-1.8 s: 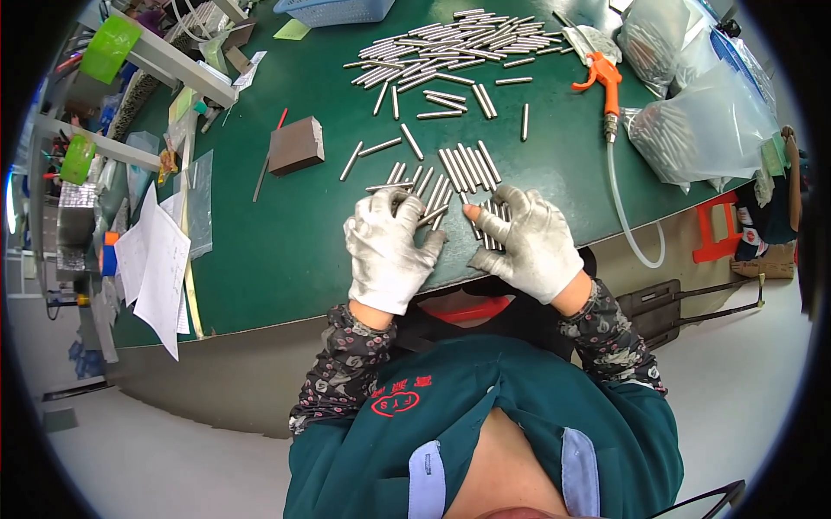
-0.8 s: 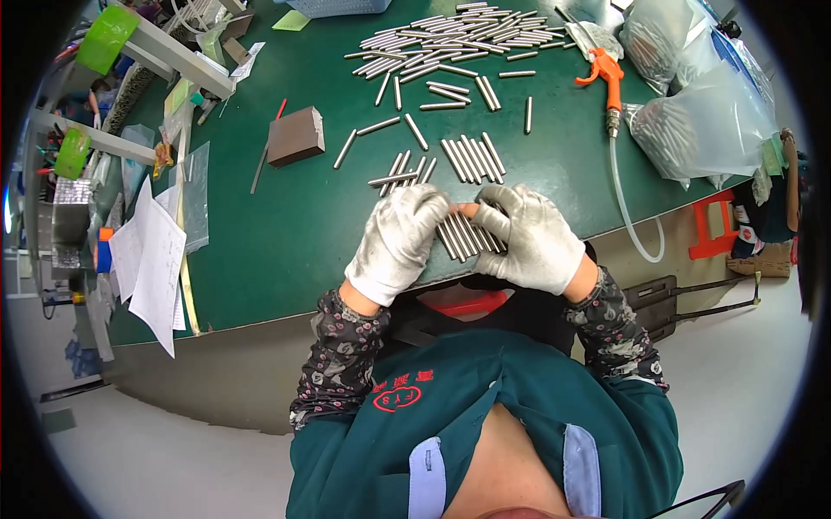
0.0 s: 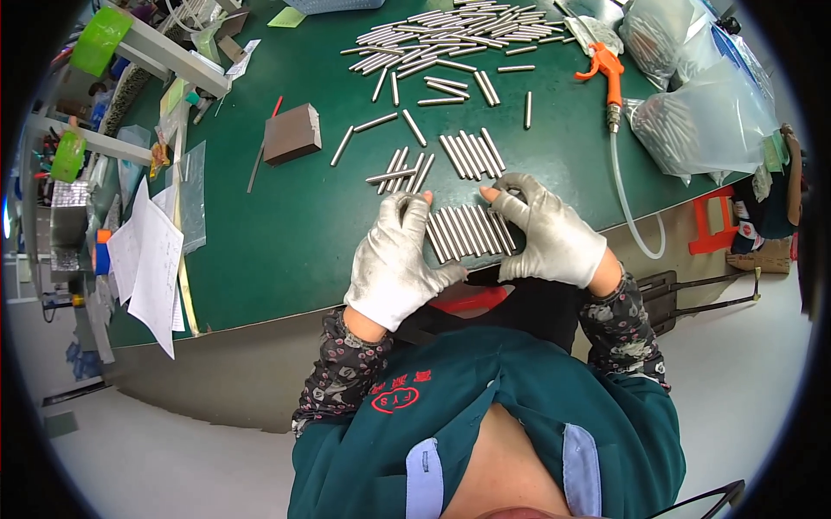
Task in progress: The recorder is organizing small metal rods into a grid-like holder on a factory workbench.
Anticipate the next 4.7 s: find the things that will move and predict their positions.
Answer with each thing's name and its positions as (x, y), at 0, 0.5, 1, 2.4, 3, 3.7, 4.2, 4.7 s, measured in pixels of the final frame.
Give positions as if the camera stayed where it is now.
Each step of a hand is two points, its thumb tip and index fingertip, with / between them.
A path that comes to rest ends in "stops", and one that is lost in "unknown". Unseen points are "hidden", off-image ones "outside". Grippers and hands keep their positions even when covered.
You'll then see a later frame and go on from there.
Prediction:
bunch of metal rods: (471, 154) (471, 154) (474, 154) (475, 158) (470, 151) (469, 163) (472, 173) (517, 185)
small bunch of metal rods: (404, 173) (404, 173) (404, 173) (404, 173) (404, 173) (398, 161) (395, 155) (381, 169)
pair of metal rods: hidden hidden hidden hidden hidden (430, 168) (427, 171) (393, 213)
left hand: (452, 271)/(426, 196) (459, 272)/(449, 209) (453, 256)/(446, 206) (453, 254)/(447, 208) (453, 253)/(447, 209) (424, 183)/(407, 159) (416, 184)/(406, 170) (379, 225)/(369, 219)
right hand: (501, 273)/(485, 189) (505, 208)/(501, 169) (503, 148)/(502, 139) (518, 160)/(498, 152) (485, 143)/(498, 133) (487, 175)/(470, 167) (481, 163)/(457, 155) (522, 199)/(529, 174)

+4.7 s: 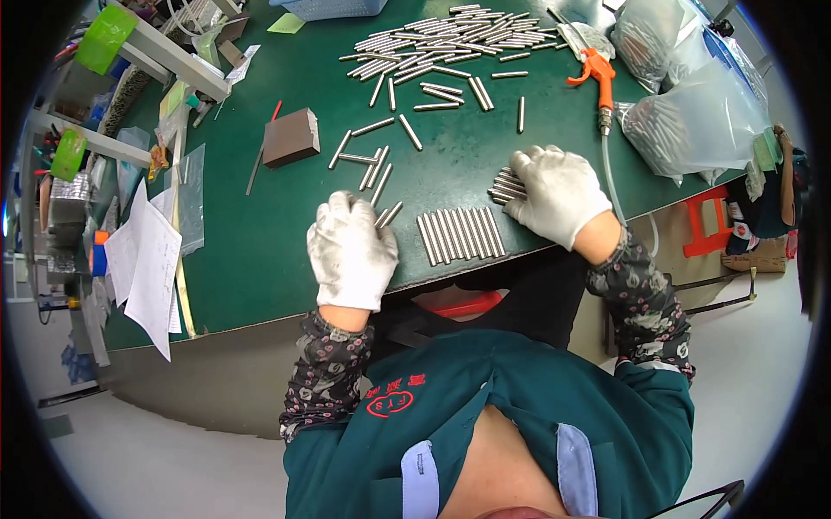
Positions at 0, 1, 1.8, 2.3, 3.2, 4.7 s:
bunch of metal rods: (509, 187) (522, 215) (522, 219) (515, 221) (518, 221) hidden
small bunch of metal rods: (378, 173) (378, 173) (378, 173) (378, 173) (376, 206) (400, 252)
pair of metal rods: (388, 215) (388, 242) (388, 238) (411, 252) hidden hidden
left hand: (374, 227)/(365, 221) (386, 254)/(367, 250) (376, 246)/(373, 241) (391, 248)/(414, 231) (376, 216)/(354, 214) (405, 263)/(390, 198)
right hand: (514, 200)/(521, 177) (513, 229)/(533, 193) (549, 208)/(541, 192) (513, 270)/(508, 188) (510, 258)/(515, 191) (517, 250)/(518, 196)

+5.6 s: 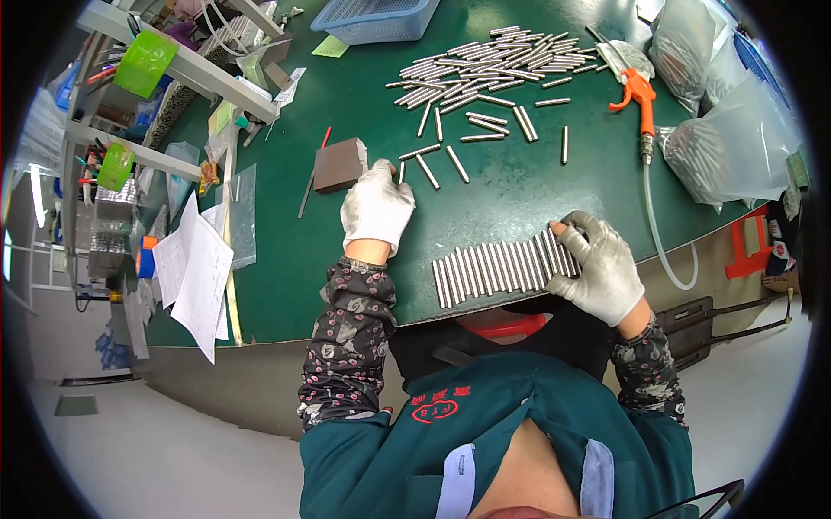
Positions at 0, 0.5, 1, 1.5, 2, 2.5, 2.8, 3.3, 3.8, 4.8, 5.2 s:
metal rod: (401, 173) (427, 163) (462, 183) (465, 194) (422, 164) (407, 246) (387, 219) (402, 272) hidden hidden hidden
metal rod: (457, 163) (457, 163) (471, 157) (466, 182) (428, 163) (405, 238) (394, 216) (408, 269) hidden hidden hidden
metal rod: (419, 152) (430, 146) (424, 149) (417, 152) (430, 148) (420, 222) (413, 226) (412, 266) hidden hidden hidden
left hand: (405, 185)/(388, 175) (431, 175)/(413, 157) (434, 184)/(464, 165) (443, 195)/(454, 178) (423, 179)/(415, 146) (386, 243)/(413, 216) (389, 221)/(369, 198) (409, 277)/(403, 240) (467, 319)/(455, 243) (503, 310)/(503, 248) (450, 272)/(423, 212)

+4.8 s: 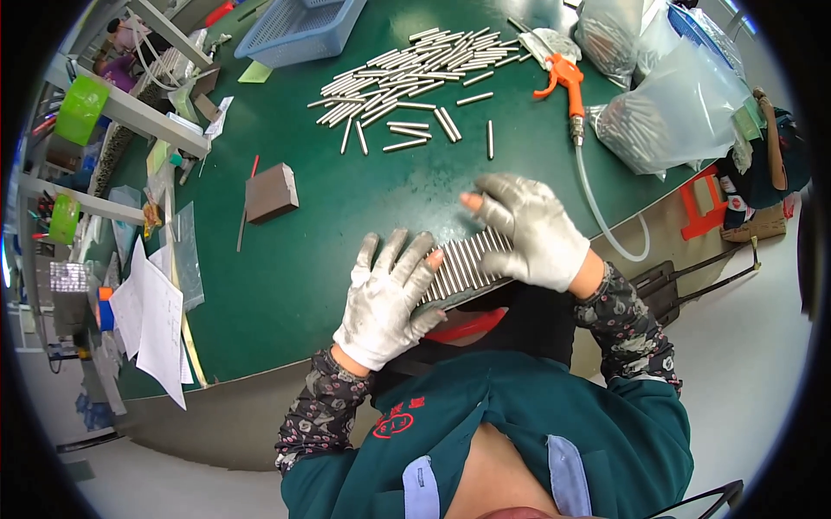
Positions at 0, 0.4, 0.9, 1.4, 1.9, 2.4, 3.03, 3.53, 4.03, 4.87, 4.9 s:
row of metal rods: (457, 266) (450, 268) (449, 268) (449, 268) (449, 268) (449, 268) (449, 268) (459, 264) (471, 254) (459, 261) (460, 261)
metal rod: (490, 139) (490, 129) (467, 109) (467, 117) (467, 124) (467, 133) (491, 165) (540, 230) hidden hidden hidden
pair of metal rods: (448, 125) (448, 125) (446, 122) (448, 122) (440, 123) (438, 123) (481, 158) (533, 236) hidden hidden hidden
left hand: (451, 313)/(440, 251) (389, 284)/(353, 228) stops
right hand: (478, 269)/(469, 197) (492, 132)/(484, 124) (459, 116)/(462, 107) (470, 115)/(480, 113) (474, 123)/(470, 119) (478, 124)/(471, 121) (502, 164)/(504, 157) (539, 256)/(537, 199) (531, 263)/(529, 204) (553, 283)/(557, 245) (553, 282)/(557, 245)

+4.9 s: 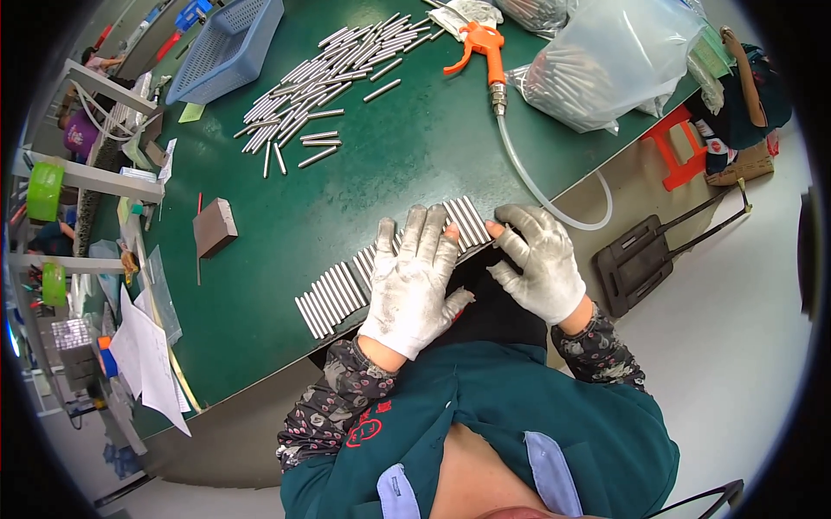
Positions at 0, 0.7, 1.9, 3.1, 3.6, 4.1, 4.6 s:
row of metal rods: (393, 262) (406, 257) (411, 255) (409, 256) (398, 262) stops
bunch of three metal rods: (319, 145) (319, 145) (319, 145) (303, 298) (314, 306) (312, 309) (300, 310)
left hand: (461, 299)/(454, 222) (366, 320)/(314, 267) (412, 270)/(380, 200) (310, 312)/(292, 310) (327, 342)/(305, 275) (324, 328)/(305, 282) (273, 278)/(267, 274)
right hand: (498, 268)/(493, 229) (501, 261)/(499, 221) (486, 250)/(490, 225) (499, 237)/(494, 215) stops

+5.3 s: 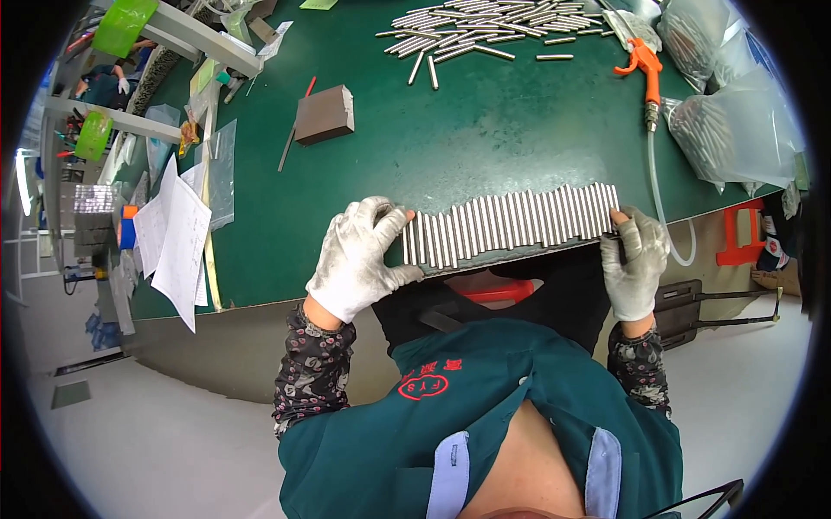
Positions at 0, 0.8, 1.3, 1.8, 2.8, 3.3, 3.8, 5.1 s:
orange air blow gun: (647, 60) (647, 60) (647, 60) (647, 60) (658, 48) (588, 248) (640, 329) (605, 340)
row of metal rods: (510, 222) (517, 219) (517, 219) (517, 219) (517, 219) (517, 219) (517, 219) (545, 231)
left hand: (406, 276)/(405, 215) (409, 284)/(413, 238) (396, 247)/(392, 237) (423, 238)/(395, 193) (455, 272)/(431, 192) (494, 197)/(505, 175) (548, 269)/(617, 168) (551, 272)/(612, 200)
right hand: (609, 236)/(616, 215) (607, 237)/(616, 215) (607, 238)/(614, 215) (606, 239)/(614, 216) (651, 89)/(662, 78) (610, 307)/(632, 250) (609, 353)/(607, 328) (588, 357)/(590, 341)

